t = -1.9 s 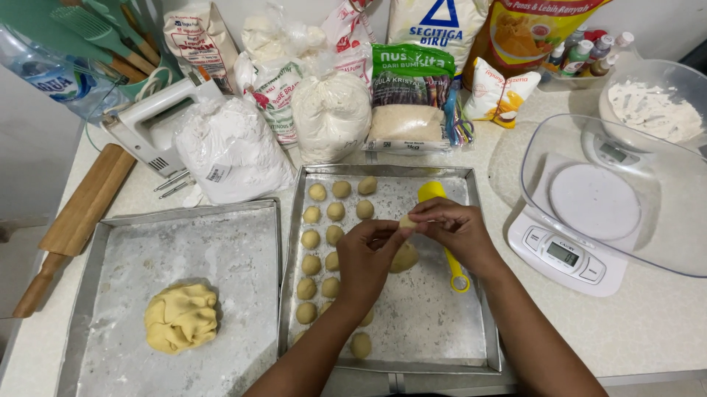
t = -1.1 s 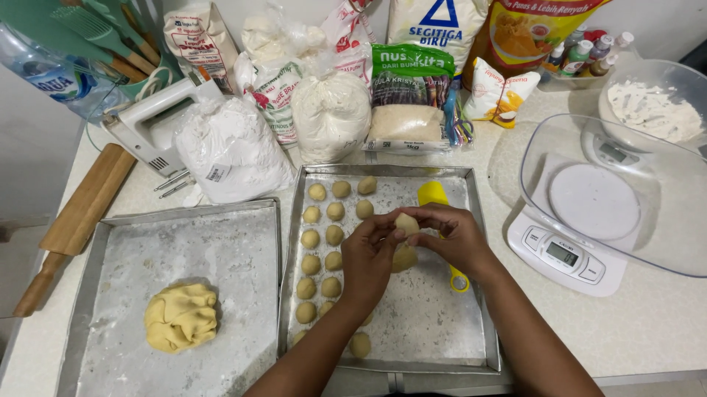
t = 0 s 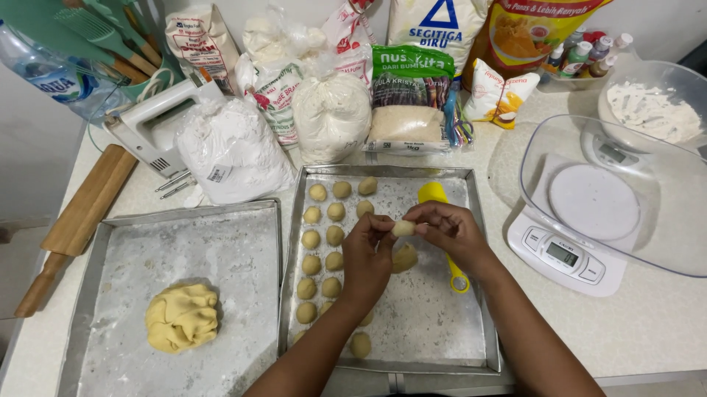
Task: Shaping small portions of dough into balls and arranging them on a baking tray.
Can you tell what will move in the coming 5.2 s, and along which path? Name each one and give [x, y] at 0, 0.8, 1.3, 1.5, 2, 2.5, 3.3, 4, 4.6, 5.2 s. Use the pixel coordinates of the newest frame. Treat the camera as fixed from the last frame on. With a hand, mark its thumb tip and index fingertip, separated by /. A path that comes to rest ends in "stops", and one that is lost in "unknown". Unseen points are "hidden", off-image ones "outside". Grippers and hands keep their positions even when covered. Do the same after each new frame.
small round dough ball: [403, 228] [414, 232] [410, 229] [411, 228] [407, 231] [404, 231] [405, 234] [405, 236] [405, 230] [610, 197]
left hand: [395, 229]/[392, 231] [406, 233]/[399, 236] [404, 232]/[404, 212] [406, 232]/[404, 209] [401, 232]/[398, 230] [395, 223]/[399, 221] [401, 228]/[400, 218] [402, 228]/[403, 226] [399, 228]/[399, 214] [412, 266]/[404, 267]
right hand: [415, 226]/[408, 216] [417, 217]/[420, 213] [404, 243]/[408, 215] [405, 240]/[416, 213] [406, 239]/[406, 216] [405, 236]/[404, 220] [405, 241]/[405, 225] [406, 241]/[407, 227] [406, 240]/[408, 223] [604, 204]/[611, 188]

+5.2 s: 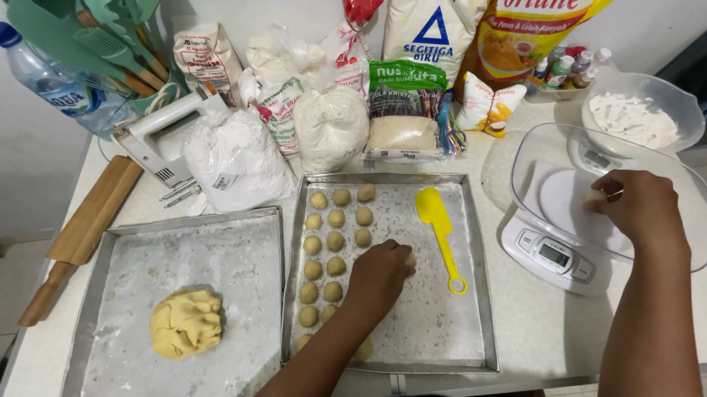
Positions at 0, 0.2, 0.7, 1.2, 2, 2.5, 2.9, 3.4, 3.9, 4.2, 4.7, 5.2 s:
small round dough ball: [595, 201] [593, 199] [592, 197] [592, 197] [595, 199] [400, 190] [389, 191] stops
small lump of dough: [410, 261] [410, 261] [410, 254] [411, 248] [415, 254] [333, 209] [381, 217] [415, 252] [408, 245] [405, 250] hidden hidden
yellow plastic spatula: [442, 239] [442, 239] [442, 239] [442, 239] [442, 239] [442, 239] [442, 239] [440, 235] [437, 252] [422, 255] [413, 249] [419, 246]
left hand: [409, 270]/[401, 271] [409, 272]/[406, 260] [409, 259]/[410, 247] [410, 261]/[410, 254] [410, 261]/[418, 244] [338, 219]/[317, 196] [381, 223]/[378, 202] [413, 262]/[414, 248] [406, 253]/[405, 248] [401, 260]/[399, 268] stops
right hand: [591, 207]/[596, 192] [599, 198]/[593, 194] [420, 219]/[412, 214] [416, 222]/[412, 217] [583, 207]/[593, 191] [403, 202]/[396, 181] [407, 194]/[396, 168] [432, 233]/[444, 200] [431, 249]/[434, 236] [427, 264]/[422, 256] [425, 261]/[416, 265] [413, 241]/[413, 234]

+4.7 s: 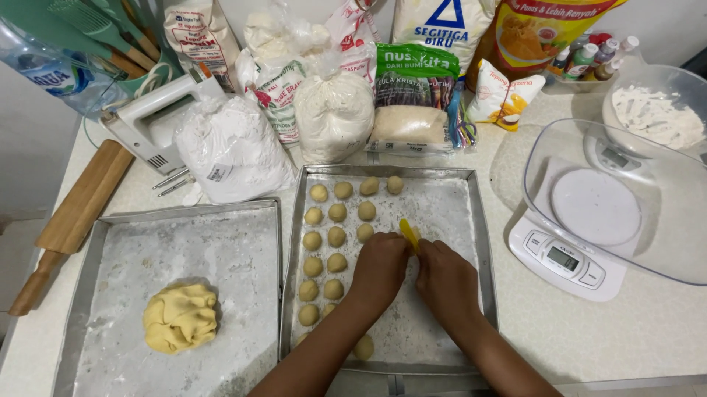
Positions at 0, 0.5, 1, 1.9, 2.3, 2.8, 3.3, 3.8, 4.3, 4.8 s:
small oblong dough piece: hidden hidden [409, 226] [608, 202] [608, 202] [608, 202] [608, 202] [601, 202] [599, 170] [414, 193]
yellow plastic spatula: [418, 245] [425, 242] [426, 229] [506, 197] [430, 228] [427, 235] [429, 235] [632, 176] [625, 179] [435, 185]
left hand: [399, 253]/[403, 264] [401, 254]/[401, 265] [402, 255]/[404, 256] [403, 260]/[408, 249] [401, 261]/[409, 249] [399, 262]/[409, 251] [401, 261]/[413, 249] [399, 260]/[412, 251] [409, 256]/[413, 234] [404, 260]/[406, 252]
right hand: [430, 258]/[421, 262] [419, 237]/[419, 230] [411, 233]/[415, 225] [486, 195]/[484, 181] [420, 223]/[410, 207] [414, 231]/[406, 215] [414, 231]/[408, 213] [591, 168]/[611, 157] [579, 182]/[600, 168] [424, 193]/[427, 174]

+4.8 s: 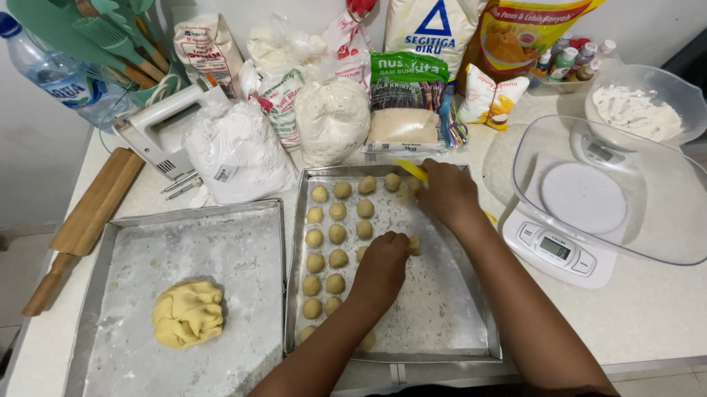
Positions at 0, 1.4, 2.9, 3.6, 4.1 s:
small lump of dough: [414, 244] [409, 233] [594, 194] stops
yellow plastic spatula: [430, 182] [412, 248] [628, 182] [424, 215] [425, 216]
left hand: [403, 255]/[405, 248] [388, 256]/[395, 264] [393, 262]/[399, 267] [395, 259]/[403, 250] [396, 261]/[404, 253]
right hand: [419, 190]/[422, 172] [423, 266]/[419, 271] [583, 193]/[629, 183] [407, 206]/[399, 199] [407, 208]/[400, 201]

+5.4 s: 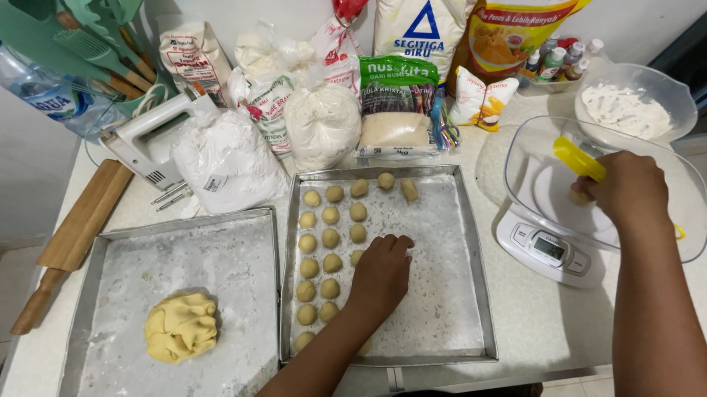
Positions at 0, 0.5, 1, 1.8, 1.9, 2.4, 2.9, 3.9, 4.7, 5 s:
small lump of dough: [580, 195] [583, 193] [583, 193] [583, 193] [583, 193] [578, 197] [465, 188] [406, 215] stops
yellow plastic spatula: [604, 178] [427, 227] [417, 232] [383, 245] [310, 243] [187, 304] [195, 305] stops
left hand: [405, 258]/[411, 247] [403, 265]/[407, 260] [397, 266]/[401, 268] [374, 239]/[391, 247] [299, 236]/[286, 227] [201, 305]/[168, 292] [354, 260]/[364, 237] [379, 221]/[385, 207] stops
right hand: [579, 188]/[593, 175] [413, 222]/[403, 206] [399, 234]/[395, 223] [415, 272]/[389, 239] [514, 228]/[484, 187] [576, 200]/[580, 197] [471, 193]/[460, 177] [403, 218]/[388, 203] [404, 212]/[389, 203] [399, 214]/[388, 210]

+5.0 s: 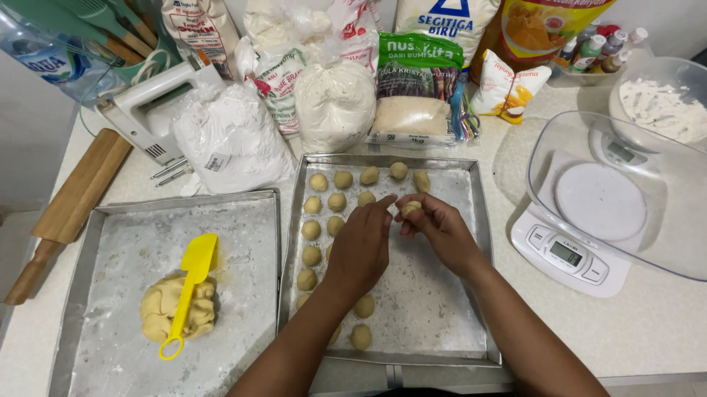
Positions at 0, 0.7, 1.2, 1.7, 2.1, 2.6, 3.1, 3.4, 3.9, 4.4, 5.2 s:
small lump of dough: [411, 210] [399, 216] [400, 220] [407, 214] [398, 214] [409, 221] [399, 216] [404, 219] [400, 223] [400, 212] [398, 213]
left hand: [387, 216]/[393, 199] [395, 215]/[392, 210] [396, 221]/[390, 224] [399, 218]/[389, 198] [389, 218]/[388, 212] [400, 221]/[402, 215] [390, 219]/[386, 194] [394, 223]/[396, 212] [386, 220]/[388, 221] [397, 215]/[393, 209] [396, 221]/[385, 206]
right hand: [409, 208]/[397, 203] [404, 222]/[405, 207] [411, 206]/[404, 210] [409, 214]/[401, 213] [410, 210]/[399, 201] [410, 212]/[408, 207] [407, 213]/[401, 200] [395, 228]/[394, 205] [391, 232]/[398, 205] [410, 211]/[409, 202] [391, 228]/[394, 199]

